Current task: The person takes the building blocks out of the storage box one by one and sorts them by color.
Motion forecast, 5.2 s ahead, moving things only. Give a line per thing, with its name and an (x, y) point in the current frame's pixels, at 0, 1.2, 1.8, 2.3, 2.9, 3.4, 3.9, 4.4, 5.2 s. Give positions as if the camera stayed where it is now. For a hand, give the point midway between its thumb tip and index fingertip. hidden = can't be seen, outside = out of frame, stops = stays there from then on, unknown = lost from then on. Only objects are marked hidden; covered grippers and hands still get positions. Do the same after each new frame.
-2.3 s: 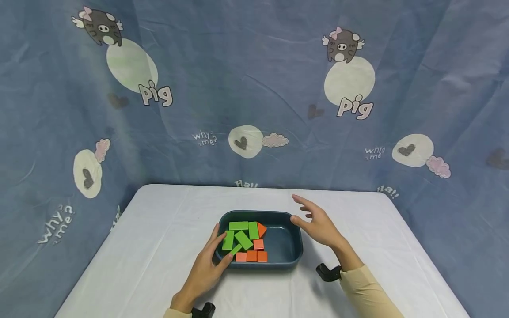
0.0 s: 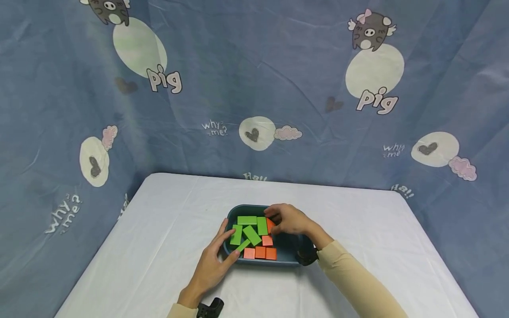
orange triangular block: (270, 225) (272, 228) (273, 227) (274, 227) (278, 217) (299, 209) (323, 207) (332, 221) (328, 230)
right hand: (259, 222) (261, 229) (267, 231) (268, 228) (271, 221) (290, 211) (313, 207) (322, 221) (317, 232)

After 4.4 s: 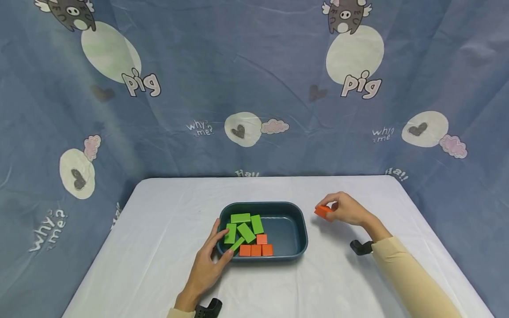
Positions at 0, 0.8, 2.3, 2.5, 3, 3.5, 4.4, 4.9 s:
orange triangular block: (323, 212) (321, 221) stops
right hand: (313, 213) (310, 224) (307, 199) (301, 195) (283, 189) (258, 190) (236, 208) (232, 216)

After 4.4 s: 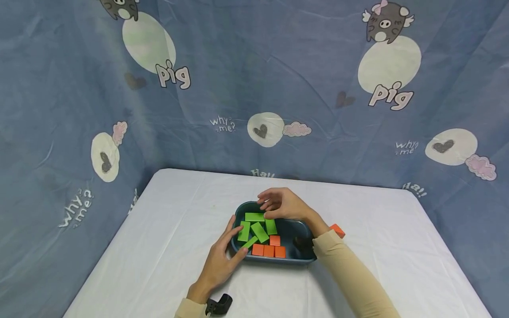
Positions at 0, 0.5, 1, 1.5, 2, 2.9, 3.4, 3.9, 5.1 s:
green rectangular block: (254, 217) (254, 217) (254, 217) (256, 219) (258, 221) (259, 217) (265, 212) (276, 204) (321, 198)
right hand: (253, 206) (249, 214) (253, 220) (253, 220) (255, 221) (254, 217) (260, 212) (271, 205) (315, 198)

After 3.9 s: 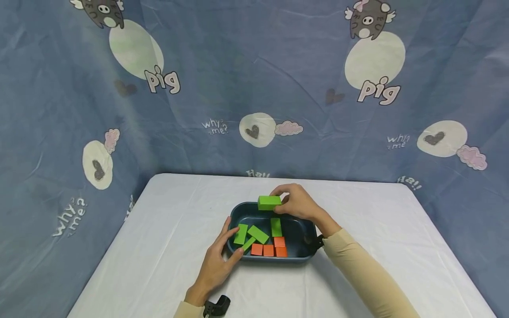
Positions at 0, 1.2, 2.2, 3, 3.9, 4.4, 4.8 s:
green rectangular block: (270, 203) (315, 195) (338, 217) (342, 244) (341, 254) stops
right hand: (265, 205) (308, 196) (330, 219) (334, 245) (333, 255) stops

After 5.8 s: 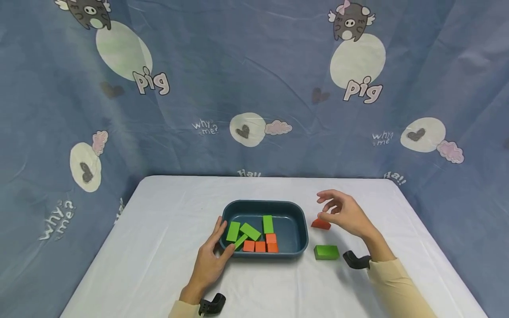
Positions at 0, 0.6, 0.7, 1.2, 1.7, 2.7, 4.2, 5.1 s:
green rectangular block: (268, 224) (268, 224) (268, 224) (268, 224) (268, 224) (268, 224) (268, 223) (287, 210)
right hand: (309, 205) (279, 199) (274, 199) (259, 198) (255, 214) (253, 226) (259, 225) (276, 211)

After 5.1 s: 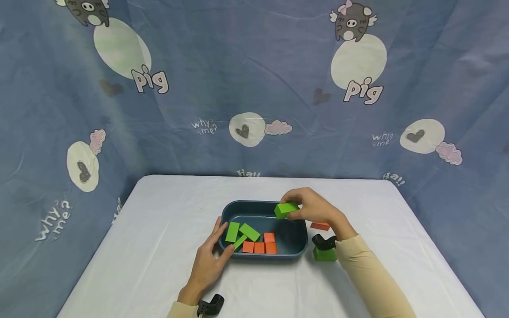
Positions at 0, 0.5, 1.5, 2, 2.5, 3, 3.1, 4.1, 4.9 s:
green rectangular block: (287, 210) (306, 213) (350, 232) (362, 247) (363, 255) (361, 255) (360, 256) (356, 257) (356, 257)
right hand: (276, 211) (295, 214) (337, 232) (348, 247) (349, 254) (346, 254) (345, 253) (330, 220) (297, 199)

